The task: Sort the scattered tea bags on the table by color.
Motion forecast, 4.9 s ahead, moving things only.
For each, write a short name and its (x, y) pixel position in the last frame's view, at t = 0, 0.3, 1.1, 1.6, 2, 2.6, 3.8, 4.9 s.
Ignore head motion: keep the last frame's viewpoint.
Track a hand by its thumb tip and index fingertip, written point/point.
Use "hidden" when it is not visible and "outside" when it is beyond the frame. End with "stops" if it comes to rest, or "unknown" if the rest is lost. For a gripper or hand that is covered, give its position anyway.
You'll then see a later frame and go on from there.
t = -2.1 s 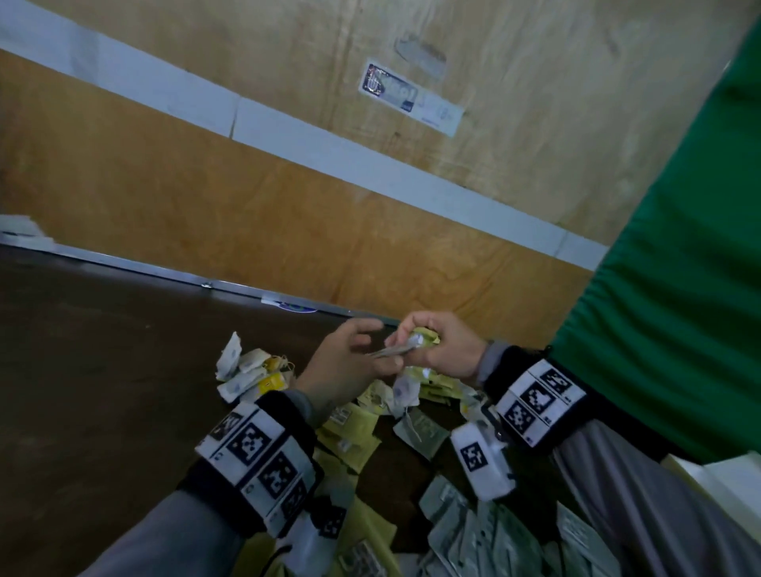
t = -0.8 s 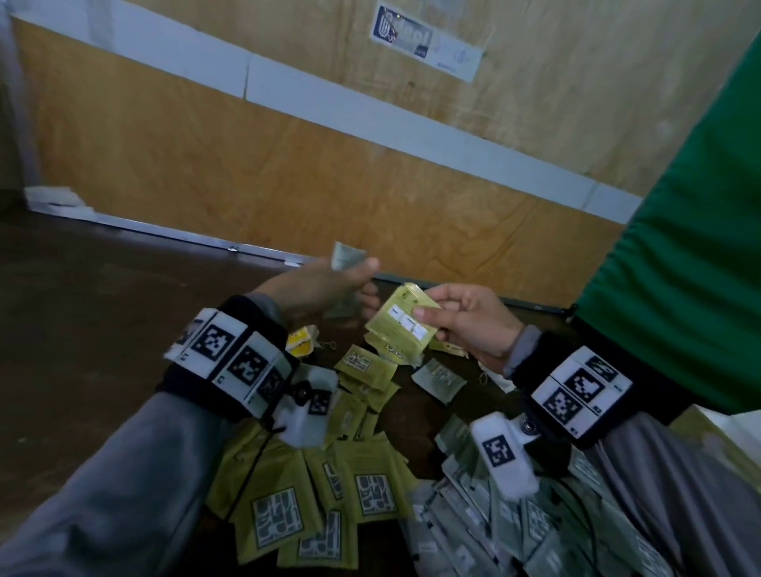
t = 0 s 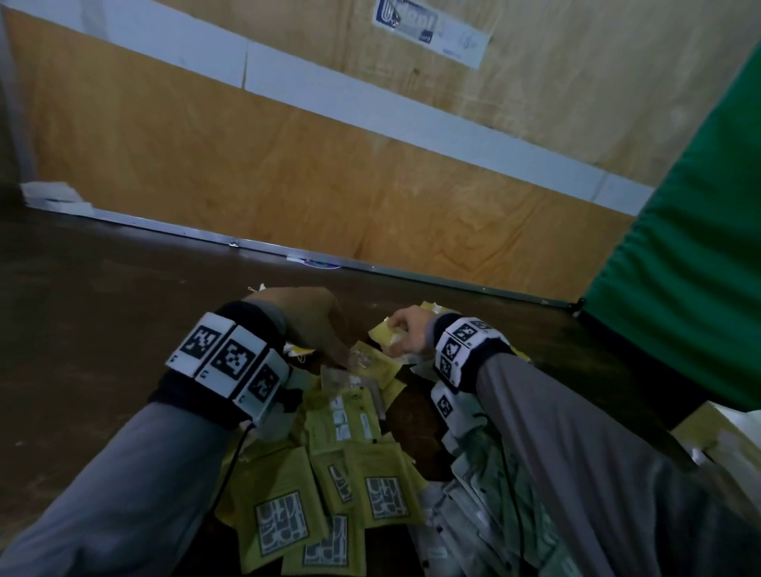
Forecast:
grey-white tea sachet: hidden hidden hidden (368, 384) (368, 384) (365, 284) (473, 275) hidden
grey-white tea sachet: (441, 376) (441, 376) (441, 376) (441, 376) (442, 374) (443, 372) (480, 310) hidden
grey-white tea sachet: hidden hidden (392, 346) (392, 346) (392, 346) (392, 346) (441, 300) hidden
white tea bag with string: hidden (396, 322) (419, 332) (435, 339) hidden hidden hidden hidden
left hand: (356, 360)/(343, 334) (378, 311)/(358, 290) (353, 382)/(358, 355) (351, 389)/(349, 374) (349, 391)/(335, 379) (355, 284)/(345, 301) (426, 304)/(425, 293) (388, 354)/(384, 342)
right hand: (382, 353)/(388, 324) (388, 329)/(389, 309) (403, 364)/(402, 368) (418, 333)/(416, 327) (369, 278)/(365, 275) (423, 369)/(448, 365) (482, 289)/(471, 295) (493, 380)/(479, 326)

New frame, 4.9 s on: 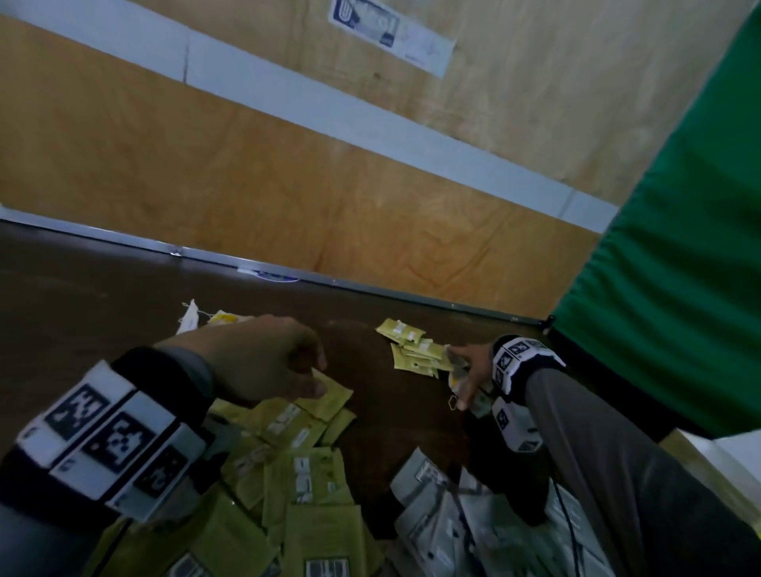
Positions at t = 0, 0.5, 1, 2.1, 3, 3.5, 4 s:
white tea bag with yellow tag: (466, 387) (480, 389) (318, 299) hidden hidden hidden hidden
small bunch of yellow tea sachets: (411, 341) (411, 341) (411, 341) (404, 347) (383, 320) (256, 413) (224, 451)
yellow tea sachet: hidden hidden hidden hidden (416, 398) (416, 398) (406, 384)
left hand: (328, 385)/(327, 369) (339, 392)/(337, 377) (335, 316)/(311, 251) (275, 292)/(263, 266) (357, 317)/(316, 290) (267, 423)/(293, 379) (258, 434)/(275, 365)
right hand: (455, 407)/(444, 347) (466, 407)/(470, 392) (325, 316)/(314, 320) (383, 373)/(386, 328) (363, 322)/(362, 318) (348, 364)/(369, 392) (399, 397)/(404, 380)

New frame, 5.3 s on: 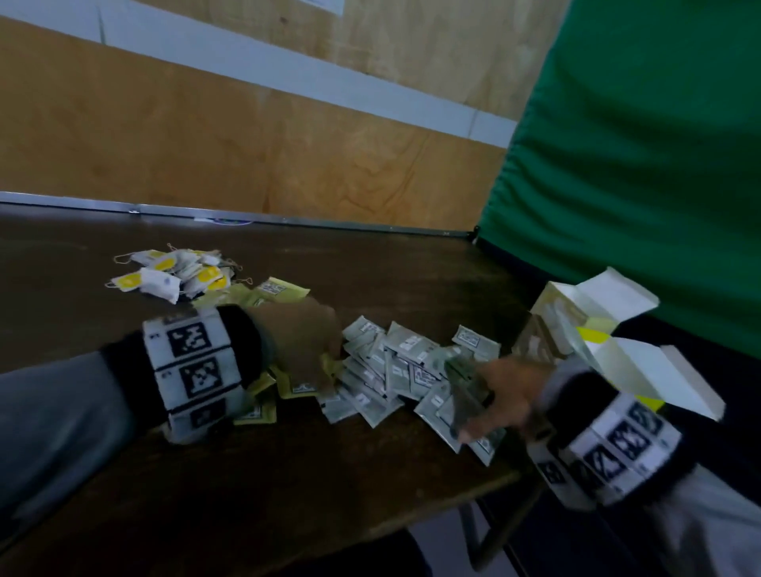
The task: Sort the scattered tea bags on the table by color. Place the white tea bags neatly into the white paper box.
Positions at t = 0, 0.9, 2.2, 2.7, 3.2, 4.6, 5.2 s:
white paper box: (545, 338) (561, 363) (447, 415) (416, 373) (388, 335) (354, 248) (291, 223)
yellow tea sachet: (302, 381) hidden hidden hidden hidden (346, 355) (314, 338)
left hand: (339, 390)/(331, 355) (415, 373)/(413, 350) (413, 432)/(411, 420) unknown
right hand: (461, 441)/(468, 401) (551, 353)/(590, 328) (472, 336)/(457, 333) (445, 411)/(465, 352) (432, 395)/(427, 351) (354, 381)/(362, 347) (346, 374)/(341, 345)

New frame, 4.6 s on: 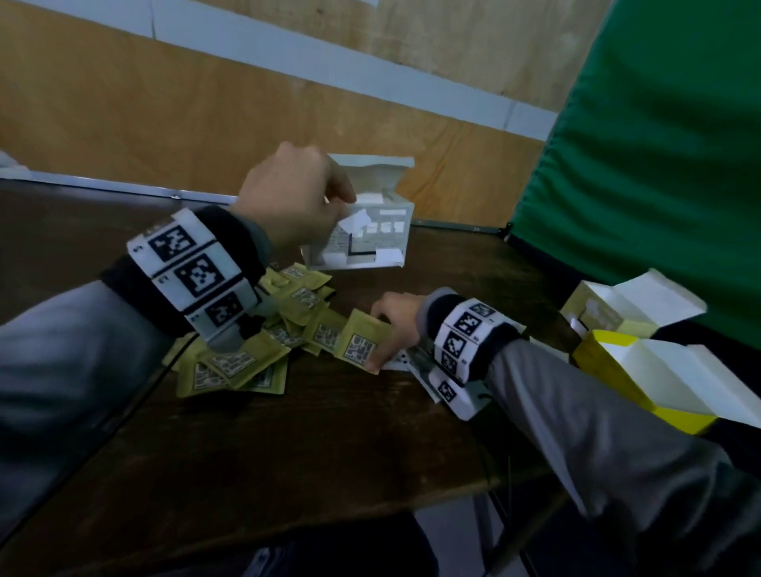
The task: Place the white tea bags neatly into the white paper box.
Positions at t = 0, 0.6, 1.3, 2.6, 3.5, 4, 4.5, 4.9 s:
white paper box: (363, 226) (299, 197) (399, 271) (365, 268) stops
stack of white tea sachets: hidden hidden hidden hidden (462, 262) (451, 251) (436, 252) (431, 243)
yellow tea sachet: (361, 341) (331, 322) hidden hidden hidden hidden hidden hidden
left hand: (350, 196)/(356, 193) (290, 172)/(294, 170) (383, 264)/(388, 261) unknown
right hand: (366, 367)/(378, 335) (359, 359)/(357, 331) (423, 368)/(417, 324) (473, 390)/(474, 357) (478, 269)/(476, 255) (474, 257)/(467, 250) (460, 263)/(444, 255) (476, 243)/(473, 239)

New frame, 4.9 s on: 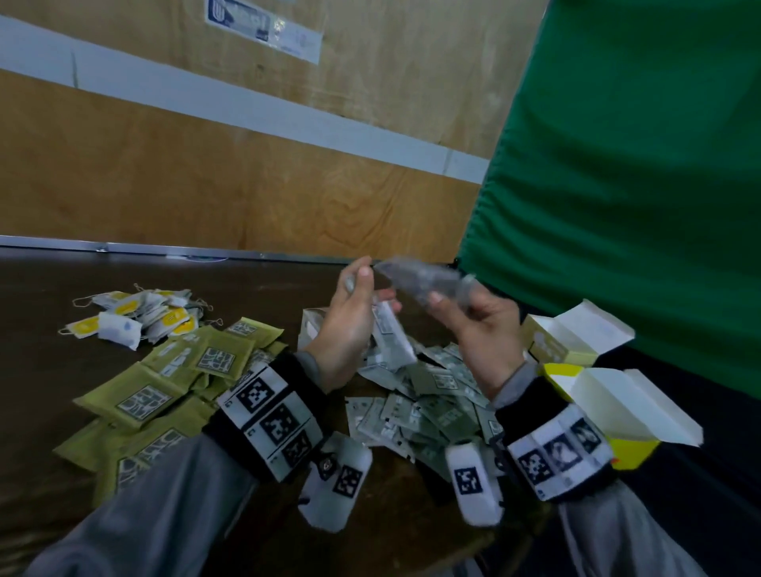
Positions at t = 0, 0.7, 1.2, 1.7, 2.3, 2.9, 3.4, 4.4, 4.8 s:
stack of white tea sachets: (386, 297) (360, 325) (336, 297) (297, 263) (339, 294) (349, 285) (357, 298) (396, 334) (388, 329)
grey-white tea sachet: (392, 335) (275, 475) (275, 475) (266, 479) (376, 291) hidden hidden hidden hidden
grey-white tea sachet: hidden hidden hidden hidden hidden hidden (441, 382) (429, 286) (454, 276)
left hand: (366, 263)/(376, 256) (338, 276)/(358, 280) (341, 259)/(348, 263) (287, 217)/(302, 227) (389, 257)/(380, 263) (362, 286)/(355, 248) (379, 289)/(366, 262) (419, 331)/(404, 320) (393, 331)/(397, 323)
right hand: (430, 297)/(427, 293) (362, 356)/(359, 316) (344, 319)/(342, 311) (275, 497)/(286, 472) (399, 303)/(407, 306) (397, 464)/(391, 405) (435, 375)/(423, 355) (432, 299)/(421, 302) (470, 275)/(455, 279)

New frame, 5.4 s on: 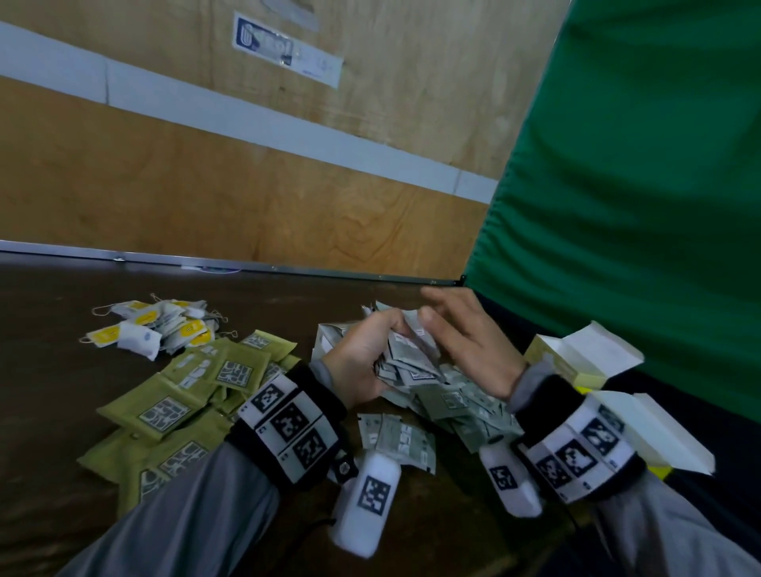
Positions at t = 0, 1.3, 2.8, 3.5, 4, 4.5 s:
white paper box: (333, 340) (333, 340) (333, 340) (356, 361) (362, 355) (407, 399)
stack of white tea sachets: (404, 351) (401, 348) (405, 335) (415, 349) (477, 374) (450, 356)
left hand: (410, 337)/(424, 337) (434, 318)/(438, 333) (415, 379)/(401, 312) (371, 344)/(330, 291) (355, 296)/(333, 313) (390, 320)/(371, 338)
right hand: (411, 311)/(418, 289) (441, 347)/(456, 336) (397, 314)/(396, 327) (409, 349)/(424, 328) (467, 373)/(485, 347) (439, 353)/(460, 324)

